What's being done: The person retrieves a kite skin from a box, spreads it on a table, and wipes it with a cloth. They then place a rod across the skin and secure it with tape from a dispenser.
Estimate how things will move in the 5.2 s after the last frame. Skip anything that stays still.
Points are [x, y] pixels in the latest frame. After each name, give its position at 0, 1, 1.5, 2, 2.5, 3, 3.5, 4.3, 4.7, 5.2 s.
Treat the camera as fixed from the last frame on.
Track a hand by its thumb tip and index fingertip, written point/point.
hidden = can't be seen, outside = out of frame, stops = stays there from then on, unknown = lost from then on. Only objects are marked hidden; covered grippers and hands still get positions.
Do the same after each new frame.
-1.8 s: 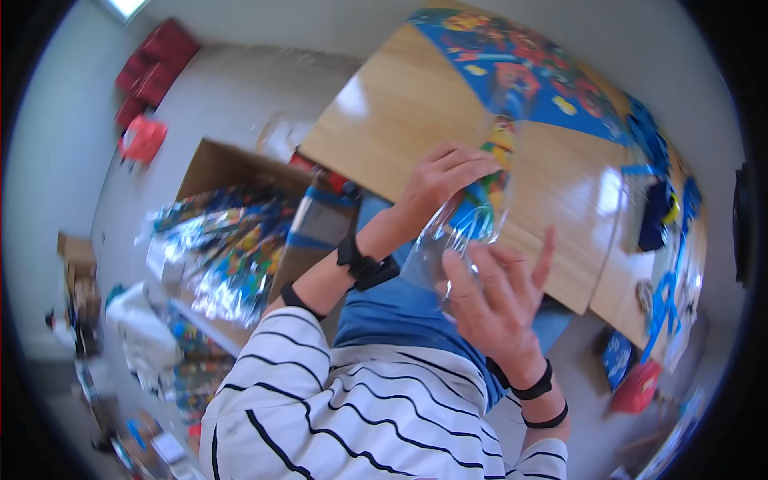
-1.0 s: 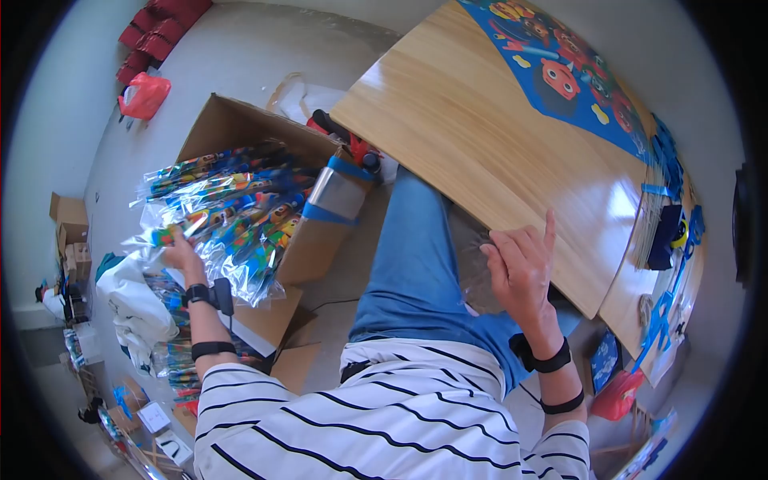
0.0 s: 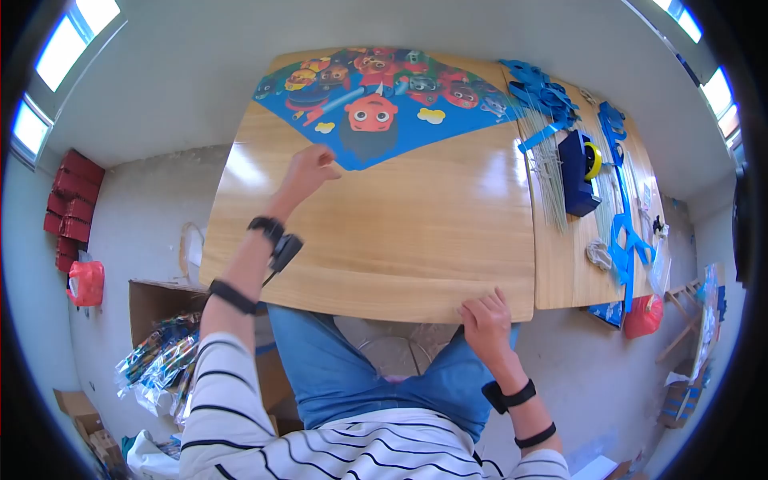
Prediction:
blue cartoon-printed kite skin: [377, 89] [380, 90] [395, 82] [396, 85] [398, 91] [392, 81] [348, 141] [361, 201] [358, 209] [366, 204]
left hand: [336, 175]/[330, 160] [370, 142]/[366, 142] [320, 117]/[324, 118] [321, 117]/[327, 116] [332, 111]/[337, 110] [305, 86]/[312, 86] [316, 220]/[313, 224] [346, 252]/[332, 210] [315, 248]/[305, 224] [197, 341]/[183, 322]
right hand: [464, 309]/[466, 308] [483, 294]/[484, 297] [492, 280]/[495, 276] [524, 200]/[524, 198] [542, 188]/[543, 185] [550, 196]/[553, 191] [481, 181]/[487, 160] [425, 339]/[431, 312] [397, 309]/[391, 278] [351, 308]/[345, 267]

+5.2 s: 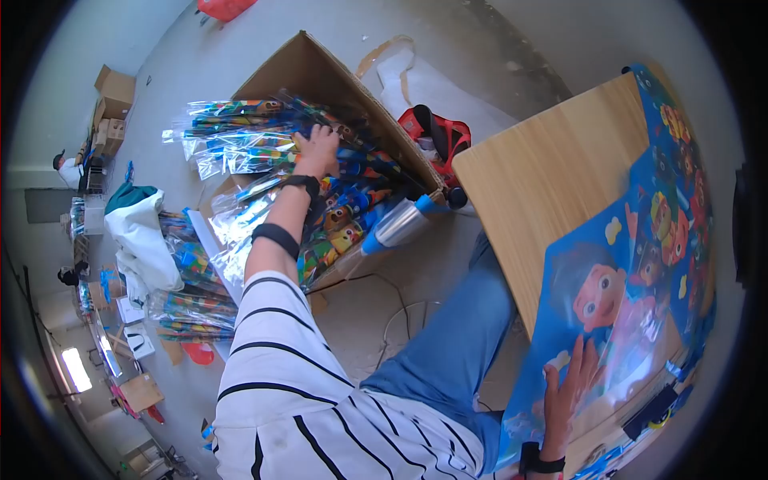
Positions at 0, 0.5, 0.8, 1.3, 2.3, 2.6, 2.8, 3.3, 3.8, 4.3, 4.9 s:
blue cartoon-printed kite skin: [624, 310] [624, 310] [624, 310] [624, 310] [624, 310] [624, 310] [624, 310] [624, 310] [624, 310] [614, 322] [613, 303]
bunch of plastic-wrapped rolled kites: [258, 192] [272, 171] [276, 185] [273, 192] [292, 204] stops
left hand: [331, 171]/[334, 136] [315, 187]/[307, 150] [321, 190]/[308, 175] [311, 186]/[295, 176] [357, 153]/[360, 134] [380, 152]/[385, 136] [378, 154]/[383, 142] [339, 170]/[331, 169] [347, 193]/[342, 180] [559, 347]/[589, 319] [554, 348]/[599, 310]
right hand: [549, 369]/[582, 340] [547, 363]/[580, 336] [547, 360]/[579, 336] [547, 360]/[579, 336] [550, 360]/[579, 335] [548, 355]/[579, 334] [548, 354]/[579, 334] [547, 359]/[579, 336] [553, 377]/[581, 351] [562, 401]/[592, 390] [615, 369]/[636, 365]

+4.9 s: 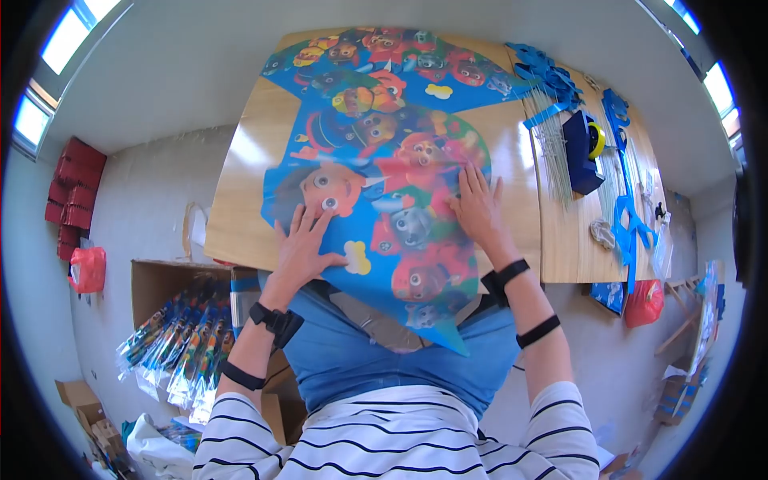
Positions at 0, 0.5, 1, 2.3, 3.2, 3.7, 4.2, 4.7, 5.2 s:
blue cartoon-printed kite skin: [386, 182] [395, 192] [400, 181] [421, 205] [421, 224] stops
thin pale kite rod: hidden hidden hidden hidden hidden hidden hidden [618, 220] [573, 209]
crumpled gray cloth: [602, 234] [602, 234] [602, 234] [602, 234] [599, 231] [587, 239] stops
left hand: [342, 263]/[329, 209] [332, 268]/[336, 213] [338, 259]/[340, 202] [377, 297]/[376, 254] [383, 312]/[387, 268] stops
right hand: [449, 200]/[464, 170] [464, 144]/[475, 128] [462, 110]/[463, 104] [468, 260]/[485, 233] [604, 237]/[611, 233] [618, 230]/[620, 228] [632, 213]/[631, 212] [618, 255]/[616, 254] [582, 251]/[580, 254]

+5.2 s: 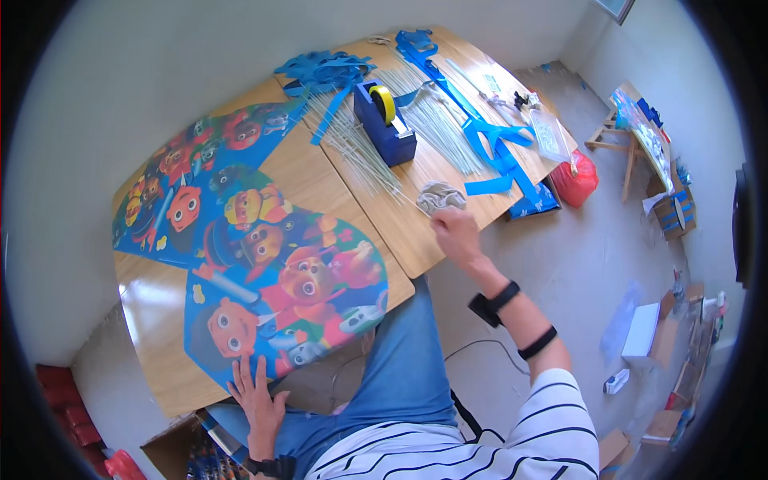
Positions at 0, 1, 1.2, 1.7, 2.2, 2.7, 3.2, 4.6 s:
thin pale kite rod: [396, 190] [492, 201] [500, 234] [256, 327] [249, 318] [256, 312] [255, 314] [241, 322]
left hand: [286, 398]/[261, 361] [288, 394]/[262, 359] [286, 393]/[260, 359] [219, 360]/[209, 350] [235, 327]/[234, 325] [238, 324]/[234, 321] [237, 324]/[233, 323] [207, 335]/[205, 332]
right hand: [434, 221]/[435, 223] [515, 239]/[515, 243] [518, 292]/[518, 294] [335, 286]/[333, 285] [322, 273]/[321, 272] [341, 263]/[341, 259] [335, 269]/[335, 268] [311, 284]/[307, 281]

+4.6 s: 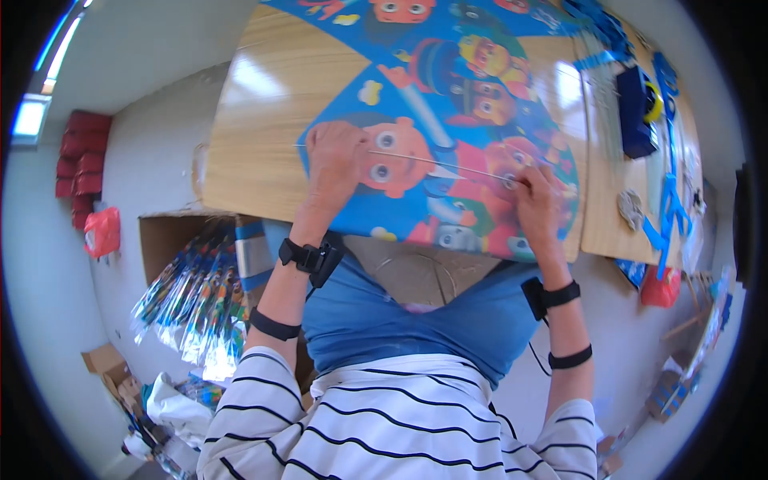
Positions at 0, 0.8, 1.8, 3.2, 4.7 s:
left hand: [358, 145]/[360, 140] [295, 159]/[293, 141] [287, 162]/[289, 142] [290, 164]/[294, 143] [396, 154]/[397, 150]

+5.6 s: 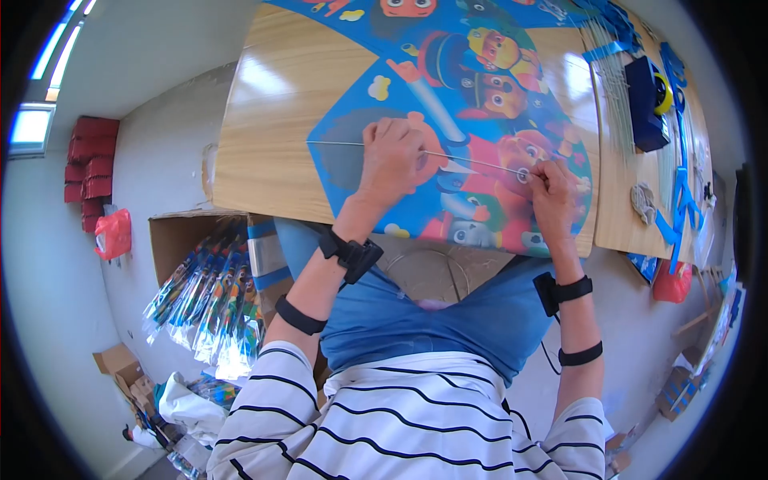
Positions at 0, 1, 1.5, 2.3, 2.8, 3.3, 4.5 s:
thin pale kite rod: [427, 152] [440, 156] [438, 155] [438, 153] [452, 159] stops
crumpled gray cloth: [643, 204] [643, 204] [643, 204] [643, 204] [648, 206] [670, 214] [631, 216]
left hand: [420, 151]/[420, 147] [301, 163]/[295, 141] [303, 163]/[296, 142] [311, 161]/[304, 140] [328, 157]/[315, 131] [526, 191]/[539, 157] [621, 225]/[623, 209]
right hand: [533, 176]/[537, 173] [562, 190]/[566, 190] [559, 186]/[563, 186] [562, 185]/[564, 184] [635, 215]/[642, 212] [680, 225]/[680, 222] [638, 162]/[645, 161]

